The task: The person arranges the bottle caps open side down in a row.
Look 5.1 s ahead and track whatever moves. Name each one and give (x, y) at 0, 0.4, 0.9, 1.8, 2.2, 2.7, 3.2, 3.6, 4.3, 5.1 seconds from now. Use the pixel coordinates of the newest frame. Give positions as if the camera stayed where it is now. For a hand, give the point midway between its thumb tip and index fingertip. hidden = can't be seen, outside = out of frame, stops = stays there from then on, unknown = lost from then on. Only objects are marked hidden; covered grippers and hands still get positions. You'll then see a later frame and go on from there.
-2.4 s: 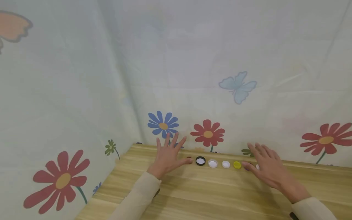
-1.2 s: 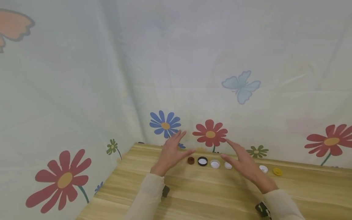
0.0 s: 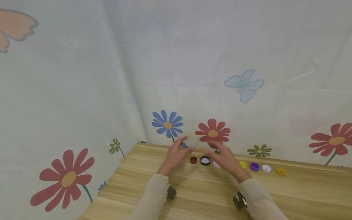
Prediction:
small brown bottle cap: (194, 160) (194, 160) (194, 160) (194, 159) (194, 158) (194, 156) (195, 155) (195, 155) (196, 154) (196, 152)
left hand: (187, 141) (186, 144) (186, 149) (188, 157) (189, 158) (189, 156) (190, 155) (190, 154) (191, 154) (192, 151)
right hand: (202, 146) (197, 150) (195, 152) (192, 157) (190, 158) (190, 156) (192, 153) (192, 153) stops

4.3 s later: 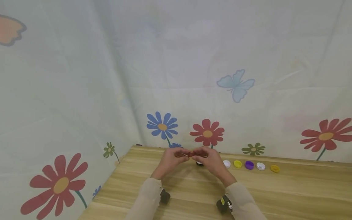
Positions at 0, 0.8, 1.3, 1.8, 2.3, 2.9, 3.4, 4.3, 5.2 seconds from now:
small brown bottle cap: (191, 154) (192, 153) (191, 153) (190, 153) (190, 156) (188, 161) (186, 164) (185, 167) (186, 168)
left hand: (186, 155) (187, 152) (188, 152) (187, 153) (186, 156) (185, 161) (182, 164) (182, 166) (183, 159)
right hand: (189, 153) (190, 152) (190, 152) (188, 153) (187, 156) (186, 162) (183, 165) (185, 167) (188, 158)

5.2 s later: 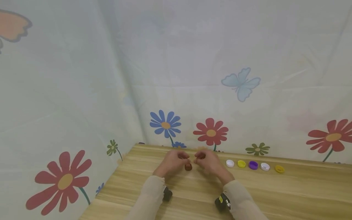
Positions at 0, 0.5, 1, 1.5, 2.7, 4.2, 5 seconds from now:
black bottle cap with white liner: (203, 161) (203, 161) (203, 161) (203, 161) (203, 160) (203, 153) (204, 151)
left hand: (186, 158) (193, 154) (198, 153) (197, 156) (197, 158) (196, 152) (197, 149)
right hand: (191, 157) (199, 150) (202, 150) (202, 154) (201, 159) (201, 152) (203, 150)

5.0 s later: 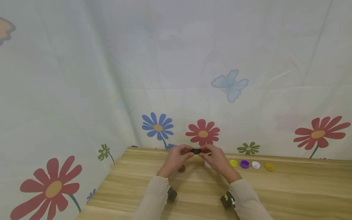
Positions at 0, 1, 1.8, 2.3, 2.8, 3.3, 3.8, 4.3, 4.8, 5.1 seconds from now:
black bottle cap with white liner: (196, 152) (197, 151) (197, 151) (196, 154) (196, 158) (195, 162) (195, 164) (194, 166) stops
left hand: (190, 150) (191, 150) (192, 151) (191, 153) (191, 158) (191, 162) (190, 164) (190, 166) stops
right hand: (195, 151) (196, 149) (195, 151) (195, 153) (193, 158) (193, 162) (193, 164) stops

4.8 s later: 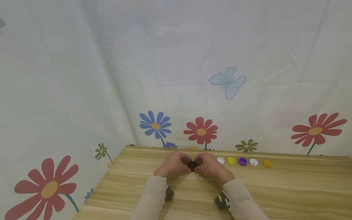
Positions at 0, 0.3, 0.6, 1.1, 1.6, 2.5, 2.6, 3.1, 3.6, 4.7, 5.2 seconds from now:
translucent white bottle cap: (207, 162) (207, 162) (207, 162) (207, 162) (207, 162) (207, 162) (208, 162) (208, 161) (208, 161) (207, 155) (206, 153)
left hand: (187, 165) (187, 165) (188, 164) (194, 158) (199, 155) (201, 157) (201, 158) (201, 159) (201, 159) (201, 154) (202, 153)
right hand: (191, 165) (191, 165) (192, 164) (199, 157) (207, 156) (205, 157) (205, 157) (205, 159) (205, 160) (205, 153) (205, 152)

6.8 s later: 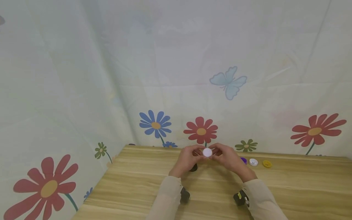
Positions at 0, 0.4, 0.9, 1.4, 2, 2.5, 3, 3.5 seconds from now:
translucent white bottle cap: (207, 152) (207, 154) (205, 158) (204, 162) (203, 165) (204, 166) stops
left hand: (202, 152) (202, 154) (201, 158) (200, 161) (199, 165) (199, 165) (200, 164) (207, 158)
right hand: (205, 152) (205, 153) (202, 158) (201, 162) (202, 164) (202, 165) (202, 164) (209, 159)

